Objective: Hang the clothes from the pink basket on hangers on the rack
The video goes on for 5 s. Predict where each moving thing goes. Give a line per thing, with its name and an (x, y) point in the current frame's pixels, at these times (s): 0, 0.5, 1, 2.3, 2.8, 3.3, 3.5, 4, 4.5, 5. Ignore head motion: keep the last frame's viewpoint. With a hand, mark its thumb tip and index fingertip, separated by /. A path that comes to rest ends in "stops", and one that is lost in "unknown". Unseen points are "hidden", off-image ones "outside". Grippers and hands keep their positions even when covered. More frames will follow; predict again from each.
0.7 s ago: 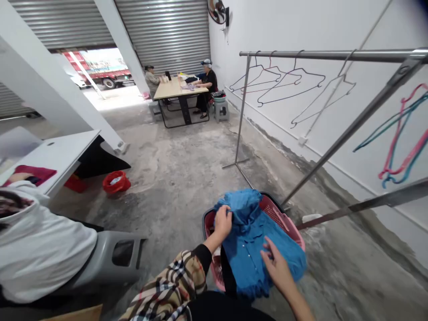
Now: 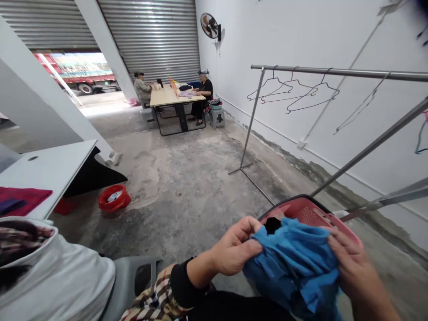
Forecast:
blue dress: (294, 266) (213, 215) (210, 158) (206, 128) (204, 129) (220, 127) (227, 128) (240, 143) (253, 156) (246, 149)
purple hanger: (266, 87) (266, 87) (266, 87) (265, 86) (256, 83) (247, 124) (242, 143) (250, 144) (270, 153) (261, 138)
left hand: (262, 247)/(257, 241) (177, 180)/(174, 178) (190, 110)/(187, 109) (203, 111)/(200, 118) (207, 112)/(205, 117) (222, 108)/(222, 111) (228, 108)/(228, 112) (246, 122)/(246, 125) (252, 136)/(256, 135) (247, 120)/(250, 124)
right hand: (323, 238)/(312, 229) (250, 188)/(241, 188) (246, 134)/(241, 134) (248, 87)/(253, 89) (246, 84)/(248, 86) unknown

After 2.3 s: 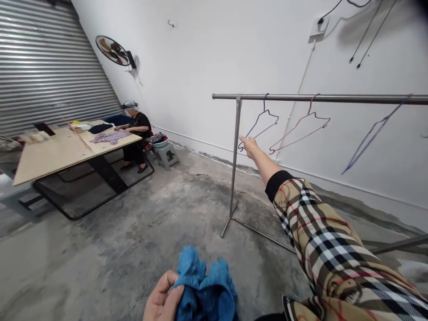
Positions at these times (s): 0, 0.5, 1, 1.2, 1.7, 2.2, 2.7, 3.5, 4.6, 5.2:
blue dress: (204, 290) (191, 273) (218, 236) (228, 230) (265, 255) (302, 281) (269, 257) (257, 252) (271, 265) (292, 277)
purple hanger: (259, 127) (253, 126) (302, 227) (338, 299) (394, 318) outside outside (381, 274) (384, 286) outside
left hand: (187, 282)/(182, 297) (186, 235)/(183, 243) (224, 207)/(221, 208) (247, 210)/(240, 208) (336, 256)/(327, 251) outside (421, 311)/(415, 306) (303, 259)/(296, 257) (311, 270)/(301, 279) (274, 228)/(269, 223)
right hand: (238, 134)/(242, 134) (249, 136)/(247, 137) unknown

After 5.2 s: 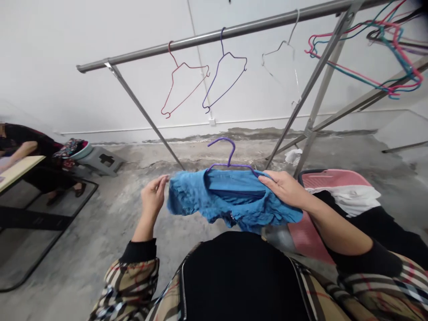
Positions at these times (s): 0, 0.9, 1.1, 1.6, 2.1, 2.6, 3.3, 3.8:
blue dress: (231, 201) (217, 188) (199, 200) (163, 166) (161, 137) (195, 164) stops
purple hanger: (229, 166) (196, 158) (161, 162) (126, 90) (131, 77) stops
black dress with white lace collar: (378, 227) (378, 227) (378, 227) (378, 227) (378, 227) (378, 227) (378, 227) (348, 232)
left hand: (167, 180)/(169, 178) (209, 197)/(205, 185) (177, 194)/(175, 183) (129, 125)/(135, 116) (134, 101)/(134, 98) (189, 93)/(188, 79) unknown
right hand: (259, 177)/(267, 188) (220, 196)/(208, 190) (233, 191)/(227, 190) (251, 188)/(250, 189) (241, 184)/(240, 185) (240, 181)/(238, 182) (307, 212)/(302, 209) (336, 218)/(340, 214)

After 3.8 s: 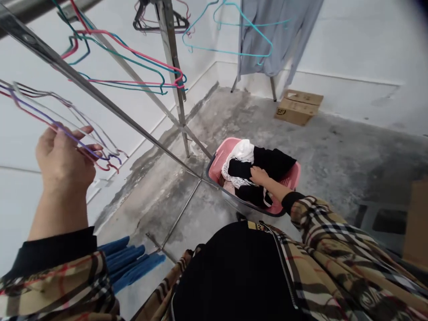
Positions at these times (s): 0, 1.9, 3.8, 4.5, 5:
pinkish-red hanger: hidden (96, 114) (96, 114) (82, 99) (50, 147)
black dress with white lace collar: (262, 169) outside outside hidden outside
right hand: (251, 178)/(250, 171) (153, 294)/(151, 286) unknown

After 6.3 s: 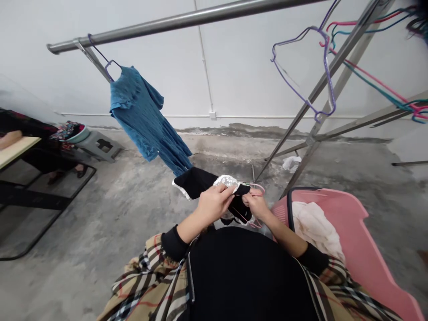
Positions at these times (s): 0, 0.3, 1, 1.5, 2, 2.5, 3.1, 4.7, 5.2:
pinkish-red hanger: (253, 194) (256, 187) (239, 170) (205, 168) (191, 170) (187, 173) (189, 175) (197, 123) (158, 31)
black dress with white lace collar: (214, 192) (225, 193) (197, 188) (201, 193) (197, 191) (206, 188) (215, 189) (221, 170) (198, 127)
left hand: (233, 197)/(237, 186) (217, 179)/(226, 176) (184, 168)/(196, 163) (151, 179)/(155, 174) (146, 188)/(149, 183) (161, 187)/(165, 183) (169, 179)/(176, 178) (172, 172)/(169, 160) (167, 191)/(170, 186)
right hand: (240, 188)/(245, 200) (245, 179)/(245, 189) (224, 183)/(225, 177) (240, 170)/(241, 174) (241, 172)/(239, 168) (237, 179)/(235, 170) (228, 179)/(226, 180) (222, 136)/(224, 135) (156, 65)/(159, 57)

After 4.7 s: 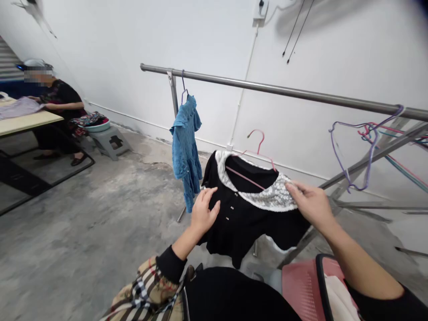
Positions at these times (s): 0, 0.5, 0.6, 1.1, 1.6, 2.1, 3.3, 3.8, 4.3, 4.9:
pinkish-red hanger: (254, 162) (254, 91) (244, 93) (234, 101) stops
black dress with white lace collar: (247, 210) (238, 161) (232, 158) (218, 154) stops
white textured garment: (341, 299) (341, 299) (341, 299) (341, 299) (341, 299) (352, 316) outside outside (316, 221) (321, 261)
left hand: (217, 201)/(217, 188) (202, 220)/(203, 214) (201, 220)/(202, 214) (224, 216)/(223, 211) (264, 240)/(262, 236) (288, 256)/(281, 251) (365, 267)/(354, 256) (303, 172)/(295, 167) unknown
right hand: (287, 185)/(283, 183) (251, 113)/(251, 107) (238, 118)/(237, 109) (227, 163)/(230, 151) (349, 310)/(345, 302) (336, 298)/(335, 298) unknown

